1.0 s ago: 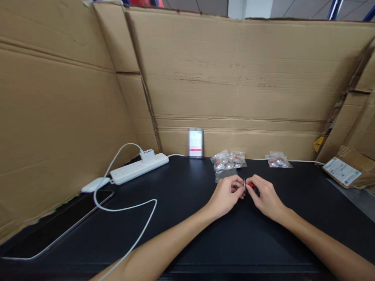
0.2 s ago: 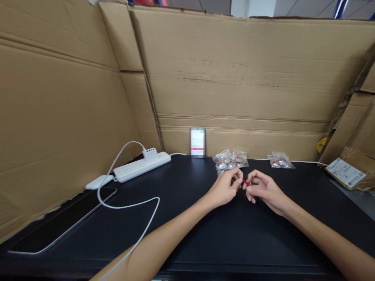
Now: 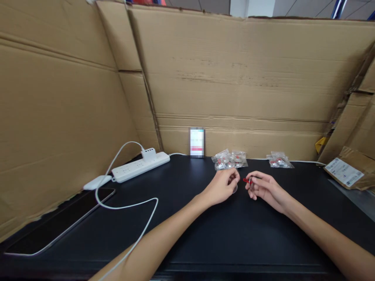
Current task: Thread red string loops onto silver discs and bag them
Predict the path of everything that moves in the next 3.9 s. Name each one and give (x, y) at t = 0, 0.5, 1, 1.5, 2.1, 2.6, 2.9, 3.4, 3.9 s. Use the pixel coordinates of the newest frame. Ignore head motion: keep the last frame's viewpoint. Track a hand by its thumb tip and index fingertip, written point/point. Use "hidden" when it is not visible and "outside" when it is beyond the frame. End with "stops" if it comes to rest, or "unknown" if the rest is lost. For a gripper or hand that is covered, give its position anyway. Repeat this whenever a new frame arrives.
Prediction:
silver disc with red string: (235, 187) (233, 187) (242, 184) (242, 180) (242, 180) (242, 178) (243, 178) (244, 181) (246, 188)
silver disc with red string: (250, 183) (251, 180) (250, 174) (245, 176) (244, 177) (244, 177) (245, 177) (245, 181) hidden
left hand: (238, 180)/(240, 182) (232, 186)/(234, 183) (243, 181)/(242, 181) (242, 176)/(246, 177) (241, 174)/(243, 174) (242, 176)/(245, 173) (242, 173)/(243, 170) (244, 176)/(246, 172) (250, 187)/(246, 176)
right hand: (252, 179)/(248, 179) (252, 176)/(250, 177) (254, 172)/(250, 169) (249, 183)/(242, 173) (247, 184)/(242, 174) (248, 184)/(243, 174) (249, 183)/(245, 170) (248, 181)/(247, 181) (251, 184)/(252, 191)

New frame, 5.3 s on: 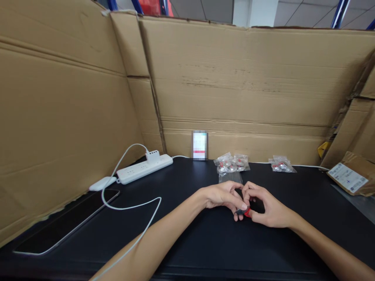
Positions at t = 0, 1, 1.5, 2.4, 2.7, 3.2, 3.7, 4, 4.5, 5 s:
silver disc with red string: (242, 210) (250, 179) (247, 181) (251, 174) (246, 183) (248, 180) (246, 183) (245, 188) (243, 183) (242, 184)
silver disc with red string: hidden (250, 179) (247, 181) (251, 174) (246, 183) (248, 180) (246, 183) (245, 188) (243, 183) (242, 184)
small clear plastic bag: (230, 177) (230, 177) (232, 178) (243, 177) (243, 177) (244, 178) (244, 184) (242, 191) (243, 184) (243, 184)
left hand: (248, 210)/(252, 199) (234, 170)/(233, 174) (226, 177)/(225, 178) (235, 172)/(234, 172) (243, 181)/(241, 174) (242, 180)/(243, 176) (245, 183)/(246, 180) (250, 191)/(251, 185) (248, 181)/(246, 176) (247, 181)/(246, 176)
right hand: (247, 211)/(249, 210) (255, 181)/(255, 186) (251, 184)/(253, 188) (256, 178)/(256, 181) (251, 184)/(252, 186) (254, 182)/(255, 184) (251, 184)/(252, 186) (248, 190)/(249, 192) (253, 182)/(249, 183) (250, 190)/(243, 180)

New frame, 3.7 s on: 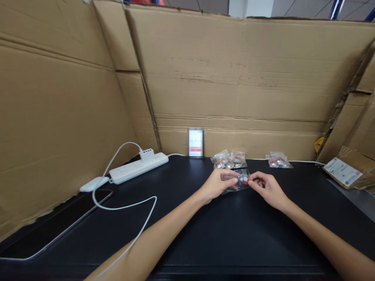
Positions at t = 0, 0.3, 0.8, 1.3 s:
small clear plastic bag: (238, 181) (237, 189) (237, 182) (238, 181)
left hand: (242, 180)/(243, 177) (247, 188)/(248, 182) (244, 177)/(243, 173) (244, 178)/(242, 173)
right hand: (248, 181)/(249, 183) (244, 187)/(246, 188) (250, 179)/(246, 179) (246, 187)/(239, 177)

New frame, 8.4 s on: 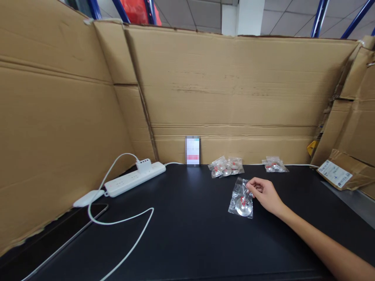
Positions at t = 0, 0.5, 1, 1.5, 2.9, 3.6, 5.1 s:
silver disc with red string: (244, 206) (244, 206) (245, 206) (241, 199) (241, 200) (245, 206) (282, 164)
silver disc with red string: (244, 206) (244, 206) (245, 206) (241, 199) (241, 200) (245, 206) (282, 164)
small clear plastic bag: (241, 199) (241, 198) (242, 198) (240, 192) (241, 195) (244, 203) (283, 161)
right hand: (247, 185)/(248, 191) (247, 184)/(248, 190) (247, 185)/(248, 190) (248, 183)/(247, 177) (246, 185)/(248, 180) (243, 191)/(242, 193) (284, 162)/(288, 165)

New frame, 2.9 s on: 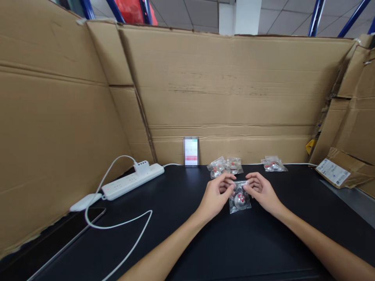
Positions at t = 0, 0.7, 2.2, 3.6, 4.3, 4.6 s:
silver disc with red string: (240, 201) (245, 207) (281, 163) hidden hidden hidden
silver disc with red string: (240, 201) (245, 207) (281, 163) hidden hidden hidden
small clear plastic bag: (240, 197) (242, 204) (281, 160) (282, 165) stops
left hand: (235, 185)/(236, 180) (239, 192)/(239, 201) (229, 177)/(234, 187) (232, 183)/(235, 190) (232, 183)/(234, 190) (221, 180)/(222, 184)
right hand: (244, 186)/(247, 180) (242, 192)/(241, 194) (283, 161)/(286, 164) (289, 166)/(288, 165) (291, 164)/(290, 163) (268, 169)/(265, 168)

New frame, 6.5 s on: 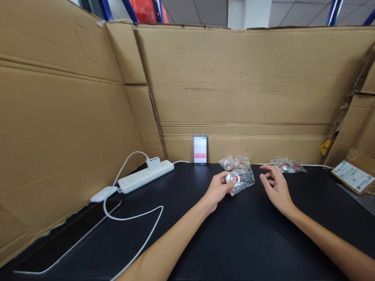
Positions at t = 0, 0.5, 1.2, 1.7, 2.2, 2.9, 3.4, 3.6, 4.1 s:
small clear plastic bag: (241, 180) (242, 180) (240, 180) (245, 188) (238, 186) (217, 186) stops
silver disc with red string: (233, 179) (234, 177) (233, 178) (242, 185) (252, 184) (253, 192) (236, 178) (237, 181) (246, 189)
silver disc with red string: (233, 179) (234, 177) (233, 178) (242, 185) (252, 184) (255, 194) (257, 190) (256, 190) (250, 190)
left hand: (241, 180)/(238, 178) (243, 180)/(241, 176) (237, 178)/(239, 176) (246, 185)/(248, 183) (235, 177)/(235, 182) (258, 203)/(259, 186) (244, 177)/(244, 179) (237, 171)/(241, 182) (249, 185)/(250, 198)
right hand: (262, 175)/(259, 170) (257, 178)/(259, 182) (255, 181)/(253, 179) (253, 187)/(249, 183) (257, 180)/(256, 181) (252, 182)/(255, 188) (253, 183)/(256, 187) (255, 183)/(254, 184) (250, 191)/(246, 194)

